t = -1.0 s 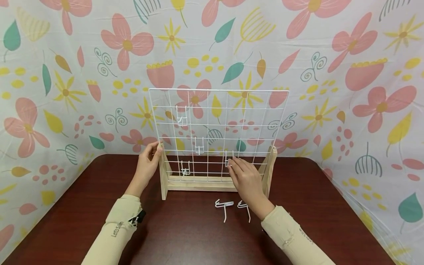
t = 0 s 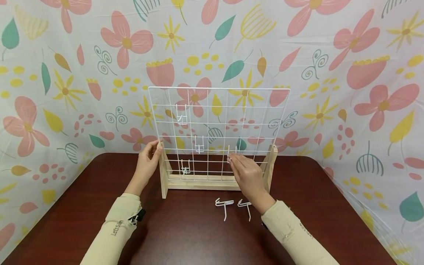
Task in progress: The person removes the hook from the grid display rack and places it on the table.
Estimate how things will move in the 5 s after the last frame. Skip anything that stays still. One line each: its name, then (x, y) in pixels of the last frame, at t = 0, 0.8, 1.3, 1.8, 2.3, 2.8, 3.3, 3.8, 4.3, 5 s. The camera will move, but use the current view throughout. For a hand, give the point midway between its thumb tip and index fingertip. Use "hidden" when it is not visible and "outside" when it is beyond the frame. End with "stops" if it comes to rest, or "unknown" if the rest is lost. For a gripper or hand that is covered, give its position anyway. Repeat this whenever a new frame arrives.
white wire hook: (231, 155) (230, 152) (223, 158) (218, 165) (211, 172) (207, 179) (201, 189) (200, 197) (200, 201) (199, 201)
right hand: (236, 158) (234, 159) (230, 166) (224, 174) (220, 182) (216, 189) (209, 197) (206, 204) (205, 209) (207, 210)

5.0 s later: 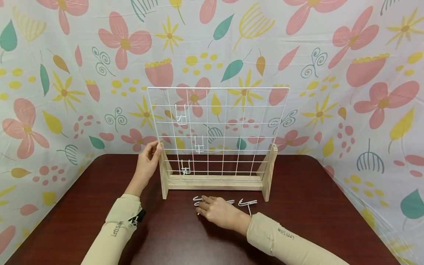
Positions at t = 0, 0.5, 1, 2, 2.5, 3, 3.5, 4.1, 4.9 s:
right hand: (207, 210) (208, 213) (207, 214) (206, 217) (206, 217) (212, 199) (217, 180) (217, 163) (209, 152)

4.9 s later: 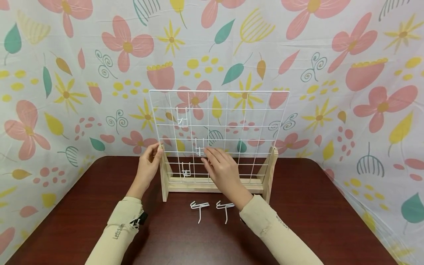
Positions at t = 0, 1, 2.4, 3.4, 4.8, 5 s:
white wire hook: (200, 149) (199, 147) (201, 145) (207, 146) (232, 150) (236, 150)
right hand: (209, 155) (206, 151) (206, 148) (213, 149) (240, 153) (243, 153)

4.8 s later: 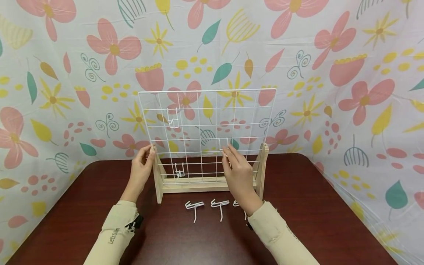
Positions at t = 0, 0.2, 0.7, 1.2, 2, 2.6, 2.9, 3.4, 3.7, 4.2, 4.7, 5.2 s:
white wire hook: (224, 148) (228, 148) (233, 150) (235, 155) (239, 168) (242, 185) (242, 193) (241, 206) (241, 214) (241, 217) stops
right hand: (231, 151) (234, 151) (241, 155) (244, 161) (247, 175) (251, 191) (252, 200) (253, 213) (253, 220) (253, 222) stops

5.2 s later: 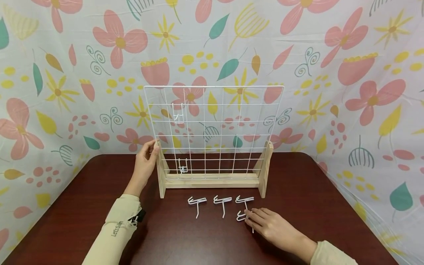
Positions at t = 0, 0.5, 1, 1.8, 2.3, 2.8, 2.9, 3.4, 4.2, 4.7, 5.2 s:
white wire hook: (244, 216) (245, 217) (245, 219) (253, 221) stops
right hand: (256, 222) (257, 225) (258, 226) (256, 220) (244, 201) (233, 184) (230, 181) (218, 169) (196, 169) (190, 172) (188, 172)

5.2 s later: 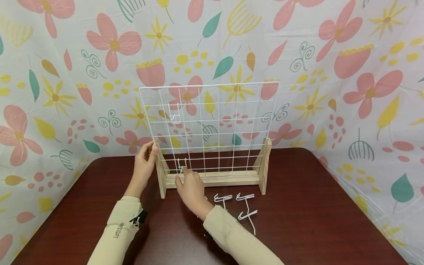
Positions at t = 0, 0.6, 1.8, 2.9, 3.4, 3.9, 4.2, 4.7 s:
white wire hook: (182, 168) (183, 167) (184, 161) (186, 162) (189, 164) (192, 168) (194, 168) (203, 172)
right hand: (187, 172) (188, 170) (189, 163) (194, 164) (196, 168) (200, 171) (204, 173) (211, 177)

